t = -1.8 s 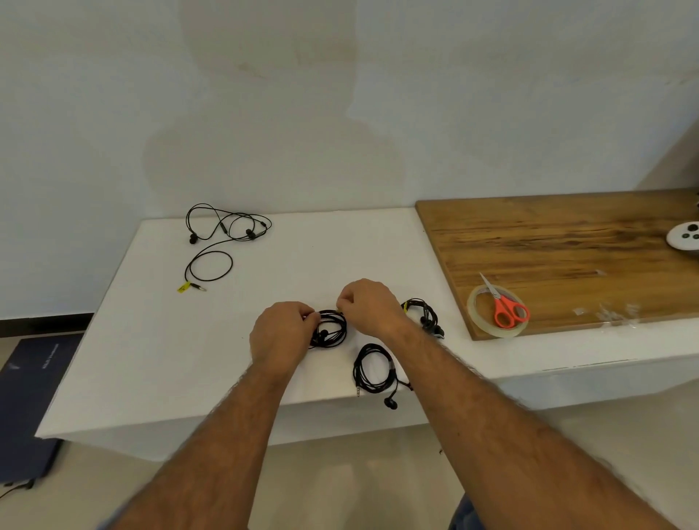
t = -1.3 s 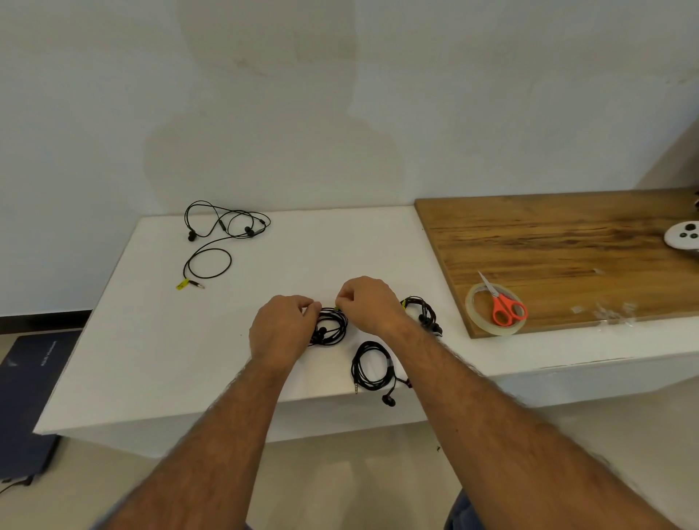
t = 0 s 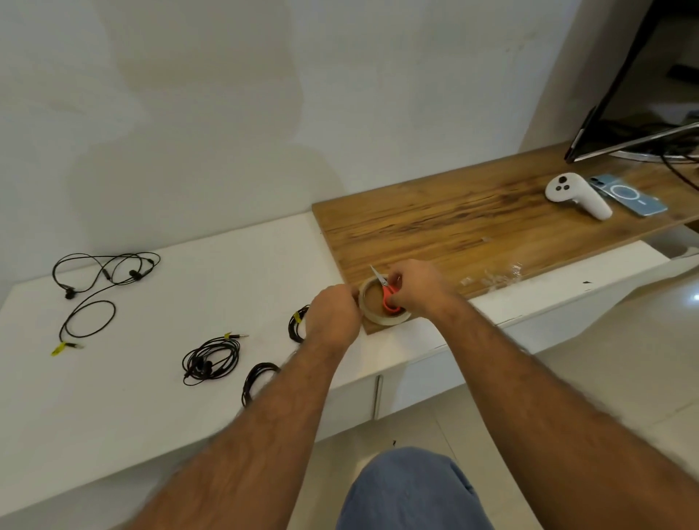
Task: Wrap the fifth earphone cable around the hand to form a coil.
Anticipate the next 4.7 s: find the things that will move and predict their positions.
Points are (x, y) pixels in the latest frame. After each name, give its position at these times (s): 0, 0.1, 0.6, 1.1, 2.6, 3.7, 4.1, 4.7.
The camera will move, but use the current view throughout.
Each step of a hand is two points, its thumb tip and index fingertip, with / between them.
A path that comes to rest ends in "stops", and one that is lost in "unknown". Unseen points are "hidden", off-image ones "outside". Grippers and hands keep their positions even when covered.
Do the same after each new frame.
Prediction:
orange-handled scissors: (388, 292) (388, 291) (389, 293) (388, 292) (381, 355) (366, 343) stops
left hand: (356, 308)/(363, 304) (354, 307)/(364, 304) (356, 306)/(358, 305) (351, 306)/(349, 315) (342, 322)/(345, 322) (348, 308)/(337, 313) (345, 310)/(342, 311) (335, 312)/(335, 313)
right hand: (388, 298)/(389, 288) (388, 300)/(390, 287) (391, 300)/(390, 287) (390, 296)/(390, 289) (378, 345)/(370, 348) (361, 337)/(356, 333) (356, 338)/(352, 333) (353, 340)/(347, 333)

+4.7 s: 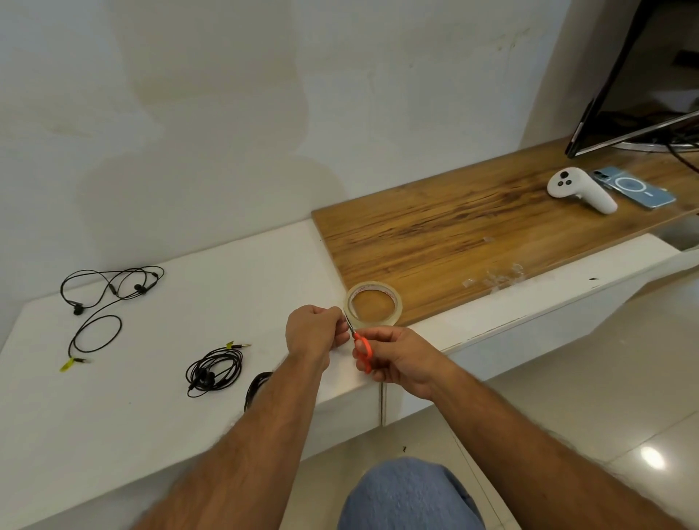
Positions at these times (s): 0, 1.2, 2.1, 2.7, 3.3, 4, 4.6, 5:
orange-handled scissors: (362, 346) (375, 299) stops
piece of clear tape: (344, 317) (319, 312) (221, 322) (176, 332) (202, 338) (218, 339) (214, 357) (212, 355)
left hand: (336, 318)/(335, 320) (317, 307)/(312, 310) (223, 318)/(209, 325) (172, 329)/(163, 344) (193, 336)/(190, 352) (197, 345)/(190, 345) (205, 364)/(213, 363) (199, 358)/(209, 363)
right hand: (353, 346)/(347, 339) (381, 297)/(376, 293) (221, 327)/(226, 321) (187, 331)/(186, 334) (206, 333)/(211, 338) (221, 333)/(223, 336) (220, 353)/(217, 351) (223, 354)/(217, 353)

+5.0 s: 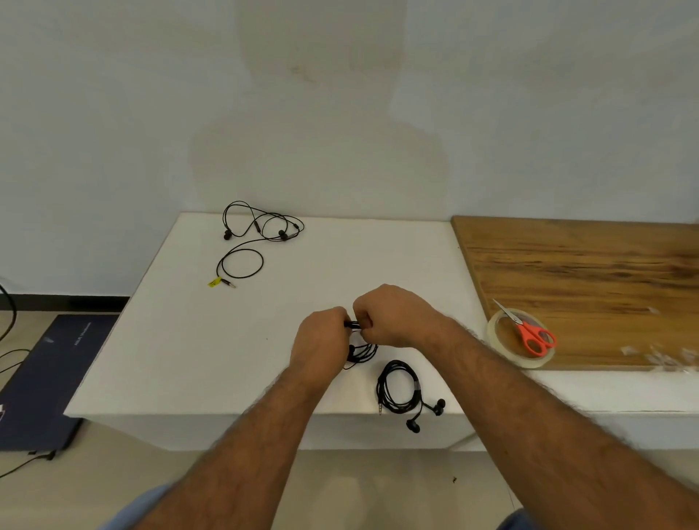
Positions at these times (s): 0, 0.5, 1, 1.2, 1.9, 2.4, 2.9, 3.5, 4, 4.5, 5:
black earphones with yellow tag: (359, 343) (361, 343) (355, 336) (355, 336) (360, 338) (367, 349) (366, 343) (363, 342) (367, 341) (373, 333) (366, 335)
piece of clear tape: (358, 326) hidden hidden hidden (362, 315) (374, 325) (379, 319) (372, 317) hidden hidden hidden
left hand: (338, 322)/(342, 331) (340, 318)/(344, 327) (347, 323)/(348, 333) (353, 320)/(354, 329) (357, 313)/(365, 322) (366, 323)/(368, 337) (370, 315)/(377, 321) (366, 311)/(370, 321) (375, 316)/(378, 318) (377, 315)/(379, 305) (367, 312)/(376, 309)
right hand: (367, 328)/(365, 326) (361, 316)/(354, 316) (376, 334)/(368, 326) (377, 332)/(376, 324) (366, 314)/(369, 316) (378, 320)/(377, 324) (377, 319)/(389, 311) (369, 321)/(369, 327) (374, 330)/(378, 332) (376, 318)/(375, 327) (370, 319)/(373, 326)

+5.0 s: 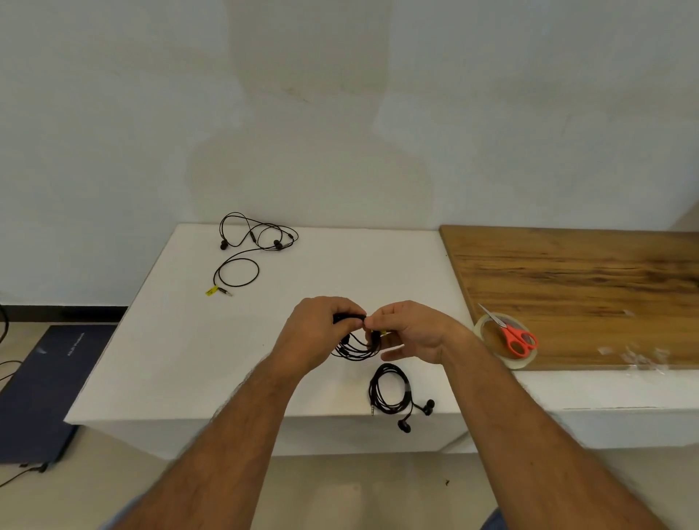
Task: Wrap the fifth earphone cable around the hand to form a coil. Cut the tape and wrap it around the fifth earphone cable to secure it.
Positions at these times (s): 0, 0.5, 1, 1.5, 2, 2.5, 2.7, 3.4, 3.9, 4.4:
black earphones with yellow tag: (357, 339) (352, 347) (345, 344) (339, 341) stops
black earphones without tag: (391, 390) (391, 390) (391, 390) (399, 365) (398, 367) (400, 362) (398, 362) (400, 346) (395, 350) (395, 350)
black earphones with yellow band: (434, 344) (434, 344) (434, 344) (433, 328) stops
left hand: (359, 318)/(367, 315) (348, 329)/(351, 326) (392, 345)/(381, 328) (401, 339)/(392, 329) (386, 338)/(391, 337) (395, 334)/(397, 333) (394, 334)/(396, 332) (385, 335)/(374, 335) (283, 266)/(280, 265) (229, 291)/(238, 289)
right hand: (362, 324)/(364, 331) (411, 284)/(413, 294) (437, 331)/(450, 331) (446, 320)/(444, 317) (439, 320)/(445, 318) (409, 386)/(411, 378) (404, 399)/(410, 386) (412, 355)/(422, 353) (397, 306)/(405, 315) (356, 308)/(357, 314)

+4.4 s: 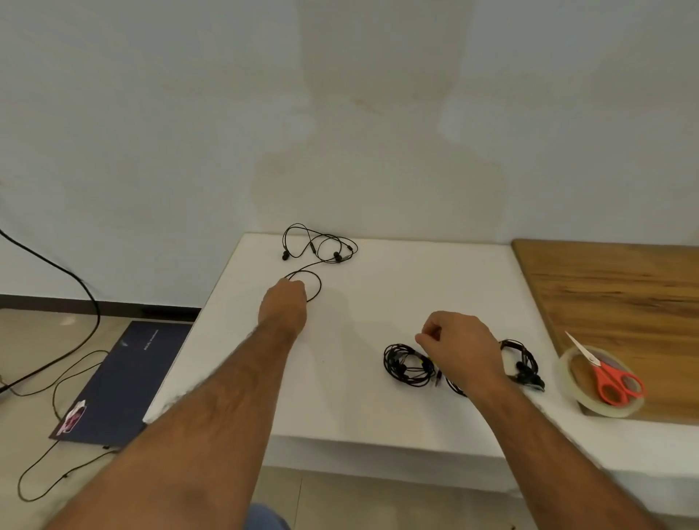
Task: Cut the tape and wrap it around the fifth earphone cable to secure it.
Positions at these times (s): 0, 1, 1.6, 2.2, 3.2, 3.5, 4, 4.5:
black earphones with yellow tag: (312, 259) (361, 276) (276, 219) hidden hidden hidden hidden hidden
left hand: (291, 302)/(298, 300) (346, 298)/(365, 309) (202, 48)/(258, 121) unknown
right hand: (423, 330)/(423, 336) (396, 221)/(384, 224) outside unknown

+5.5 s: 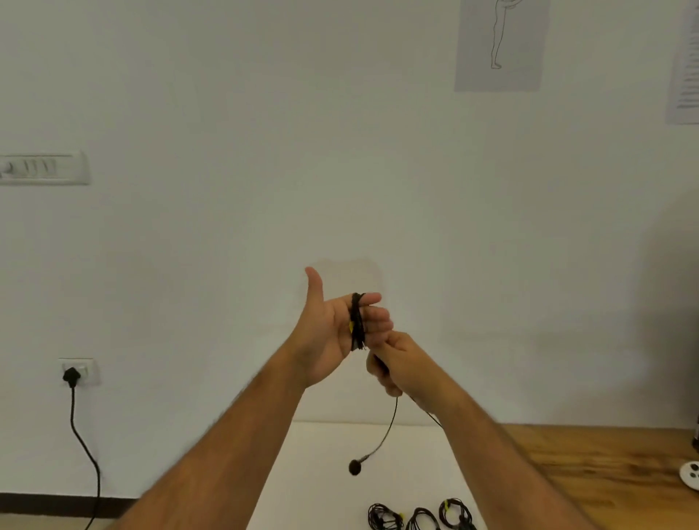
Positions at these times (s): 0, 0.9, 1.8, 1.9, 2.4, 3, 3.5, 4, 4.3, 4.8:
black earphones with yellow tag: (357, 322) (373, 352) (352, 420) (347, 438) (328, 513) (324, 514) (325, 515) (326, 516) (322, 517) (325, 496)
left hand: (313, 267)/(385, 302) (361, 317)/(365, 337) (341, 391)/(349, 408) (338, 413)/(343, 428) (318, 502)/(317, 511) (317, 506)/(309, 522) (322, 501)/(310, 499) (316, 512)/(312, 515) (310, 514)/(311, 525) (313, 498)/(313, 486)
right hand: (367, 335)/(364, 357) (383, 342)/(363, 353) (358, 407)/(354, 419) (356, 425)/(354, 435) (337, 502)/(342, 511) (341, 500)/(341, 503) (330, 496)/(335, 495) (327, 511)/(333, 507) (336, 510)/(336, 509) (326, 495)/(330, 487)

